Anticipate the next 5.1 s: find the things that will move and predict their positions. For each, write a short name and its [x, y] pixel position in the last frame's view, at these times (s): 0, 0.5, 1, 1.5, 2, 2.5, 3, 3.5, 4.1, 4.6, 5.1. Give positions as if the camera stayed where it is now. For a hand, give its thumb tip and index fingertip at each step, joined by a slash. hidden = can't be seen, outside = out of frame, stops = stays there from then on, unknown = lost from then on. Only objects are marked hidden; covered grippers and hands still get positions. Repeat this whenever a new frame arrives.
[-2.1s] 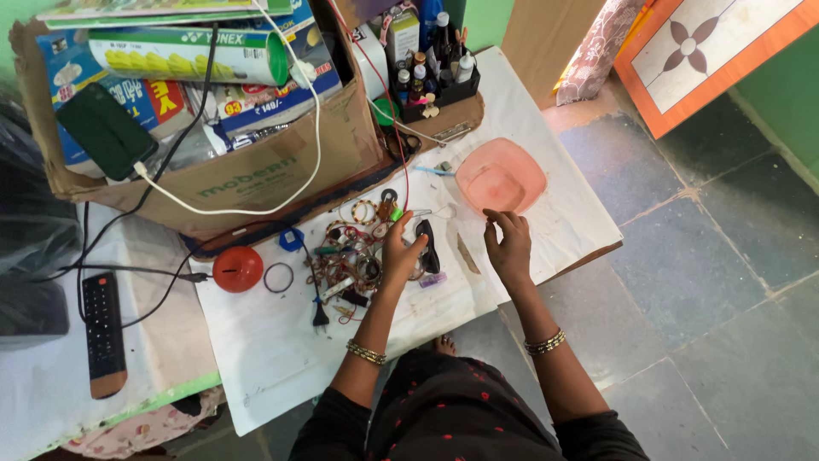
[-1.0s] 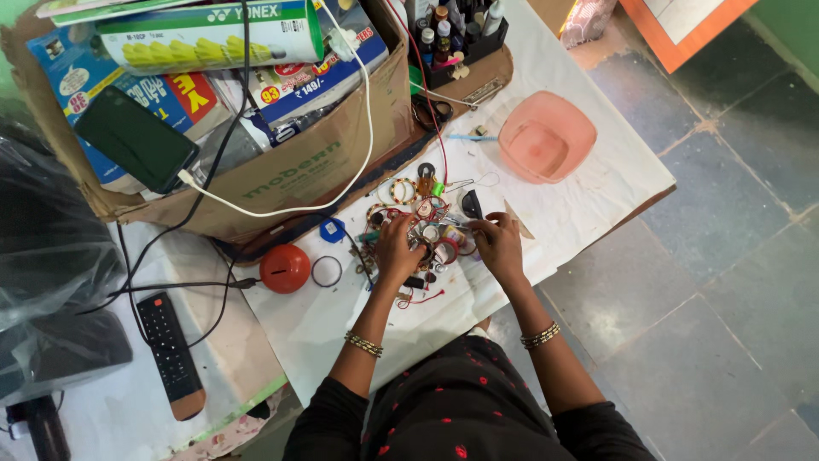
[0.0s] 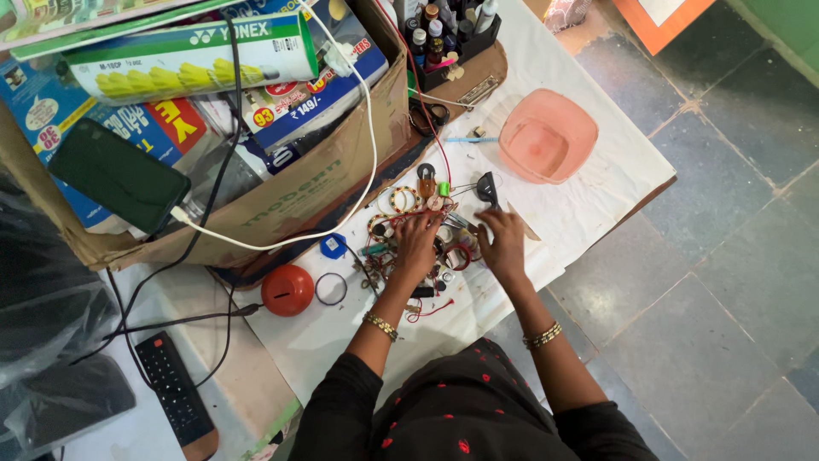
pink plastic bowl: [548, 136] [548, 136] [548, 136] [548, 136] [548, 136] [548, 136] [548, 136] [551, 171] [544, 170] stops
red tape roll: [457, 257] [458, 252] [466, 247] [472, 244] [478, 237] [547, 179] stops
left hand: [428, 247]/[438, 217] [440, 230]/[440, 217] [429, 232]/[429, 217] [458, 253]/[457, 232] [468, 238]/[464, 222] [474, 225]/[472, 213] [459, 222]/[457, 208] [447, 218]/[445, 204] [454, 233]/[452, 217] [460, 238]/[458, 221] [461, 237]/[457, 219]
right hand: [480, 227]/[477, 215] [456, 258]/[458, 235] [473, 250]/[478, 235] [480, 240]/[484, 238] [489, 234]/[490, 229] [554, 188]/[559, 189] [542, 183]/[551, 168] [541, 206]/[542, 206] [477, 242]/[487, 218] [479, 241]/[481, 230] [471, 241]/[480, 229]

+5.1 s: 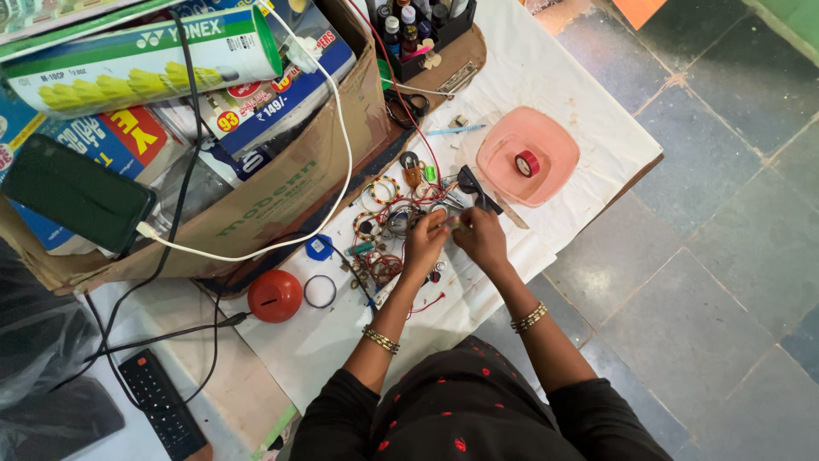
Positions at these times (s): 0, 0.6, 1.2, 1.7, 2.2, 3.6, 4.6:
small bottle with yellow label: [454, 222] [519, 171] [502, 165] stops
thin gold bangle: hidden hidden hidden hidden [449, 224] [534, 168] [534, 168]
left hand: [447, 229]/[442, 212] [402, 218]/[395, 198] [418, 232]/[414, 209] [427, 234]/[418, 225] [445, 223]/[441, 211] [445, 231]/[444, 217] [390, 217]/[384, 199]
right hand: [457, 233]/[464, 220] [526, 181]/[527, 173] [493, 196]/[493, 182] [466, 217]/[461, 209] [450, 226]/[447, 220] [467, 249]/[468, 247] [454, 223]/[450, 214]

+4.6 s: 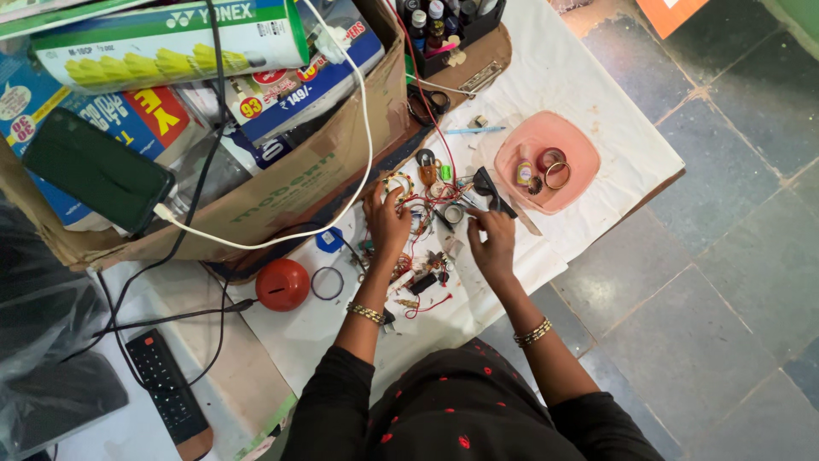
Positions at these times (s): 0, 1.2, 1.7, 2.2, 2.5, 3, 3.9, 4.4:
beaded bangle: [398, 187] [399, 194] [441, 192] [503, 184] [530, 178] stops
silver nail clipper: [472, 200] [472, 200] [472, 200] [472, 200] [472, 200] [472, 200] [464, 207] [489, 197]
left hand: [405, 211]/[400, 192] [414, 209]/[394, 194] [441, 212]/[438, 191] [458, 225]/[456, 197] [461, 229]/[459, 202] [432, 221]/[429, 195] [434, 226]/[431, 199] [453, 221]/[452, 193]
right hand: [471, 222]/[468, 213] [434, 220]/[429, 209] [446, 205]/[466, 168] [502, 188]/[511, 166] [535, 181]/[540, 162] [529, 187]/[524, 176] [470, 221]/[475, 208] [488, 207]/[500, 198]

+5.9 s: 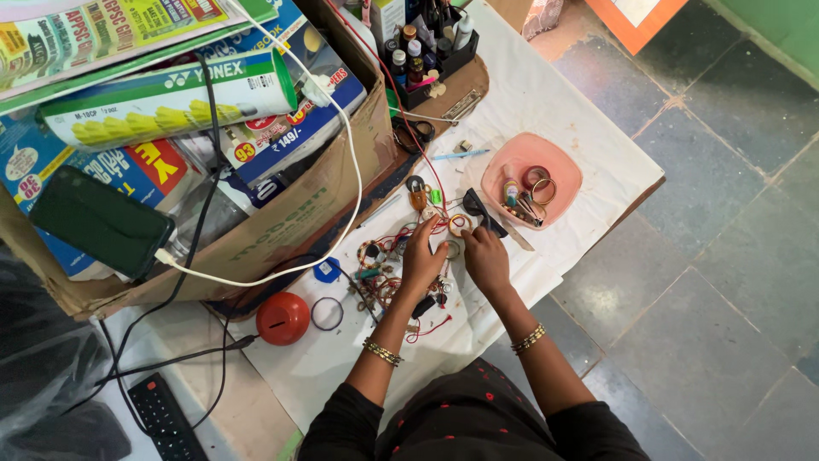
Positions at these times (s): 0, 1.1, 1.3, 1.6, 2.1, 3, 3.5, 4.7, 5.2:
yellow-orange bangle: [458, 225] [515, 210] [518, 203] [507, 200] [488, 188] stops
small round blue and silver item: hidden hidden hidden hidden hidden hidden hidden [474, 235] [488, 216]
left hand: [445, 245]/[435, 215] [457, 248]/[450, 217] [458, 249]/[451, 218] [443, 248]/[435, 217] [420, 253]/[409, 222] [376, 269]/[365, 239] [405, 299]/[386, 256] [442, 241]/[446, 228] [445, 235]/[447, 211]
right hand: [467, 247]/[462, 233] [508, 223]/[511, 220] [513, 212]/[515, 211] [512, 205]/[512, 197] [460, 234]/[456, 223] [408, 255]/[397, 236] [408, 250]/[403, 231] [467, 246]/[470, 228] [491, 223]/[490, 207]

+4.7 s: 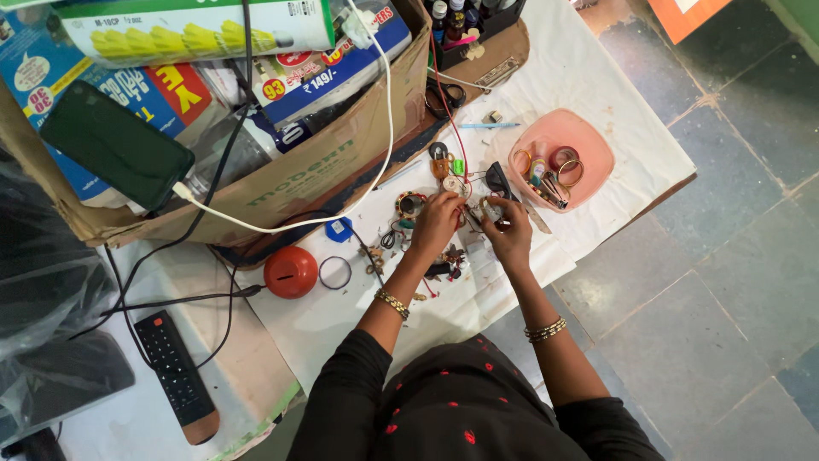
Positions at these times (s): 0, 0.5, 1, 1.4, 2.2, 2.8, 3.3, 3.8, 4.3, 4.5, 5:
black sunglasses: [499, 183] [499, 183] [499, 183] [499, 183] [498, 181] [548, 157] stops
small round blue and silver item: [491, 210] [509, 192] [537, 174] [529, 168] stops
tangled red cord: [436, 296] [436, 296] [436, 296] [436, 296] [436, 296] [436, 296] [436, 296] [459, 215] [461, 212] [463, 209] [490, 203]
left hand: [457, 212]/[463, 200] [463, 206]/[468, 182] [472, 208]/[477, 183] [450, 206]/[454, 182] [449, 213]/[450, 190] [449, 214]/[450, 191] [428, 222]/[428, 195] [434, 249]/[428, 216] [423, 237]/[421, 207] [409, 224]/[406, 200] [464, 197]/[467, 207]
right hand: [483, 220]/[489, 202] [513, 199]/[513, 183] [532, 183]/[536, 170] [522, 185]/[520, 177] [497, 216]/[492, 204] [545, 193]/[541, 166] [482, 213]/[474, 203] [455, 217]/[457, 203] [473, 203]/[470, 205] [504, 195]/[493, 198] [556, 178]/[541, 181]

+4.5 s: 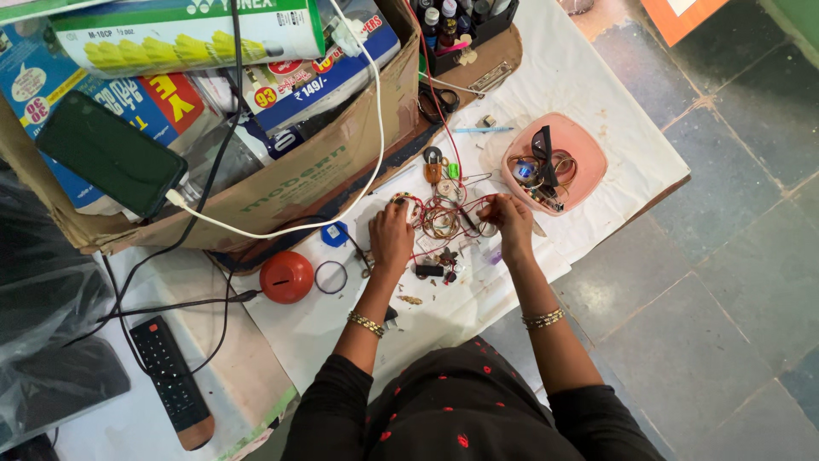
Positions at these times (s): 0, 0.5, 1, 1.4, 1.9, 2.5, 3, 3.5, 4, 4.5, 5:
tangled red cord: [461, 211] [503, 215] [545, 224] [567, 278] [543, 247] [514, 236] [530, 232] [571, 256] [621, 280] [588, 245] [560, 261]
left hand: [408, 226]/[405, 202] [461, 199]/[465, 209] [450, 187]/[451, 198] [487, 192]/[486, 199] [450, 183]/[450, 199] [472, 197]/[466, 213] [470, 189]/[466, 204] [481, 189]/[477, 200] [495, 186]/[491, 195] [473, 179]/[474, 192] [477, 181]/[480, 188]
right hand: [502, 196]/[491, 200] [552, 179]/[537, 183] [568, 181]/[560, 178] [491, 208]/[485, 189] [588, 178]/[582, 175] [508, 206]/[497, 208] [537, 194]/[539, 181] [543, 179]/[529, 187] [527, 187]/[520, 165] [579, 168]/[563, 177] [483, 201]/[477, 185]

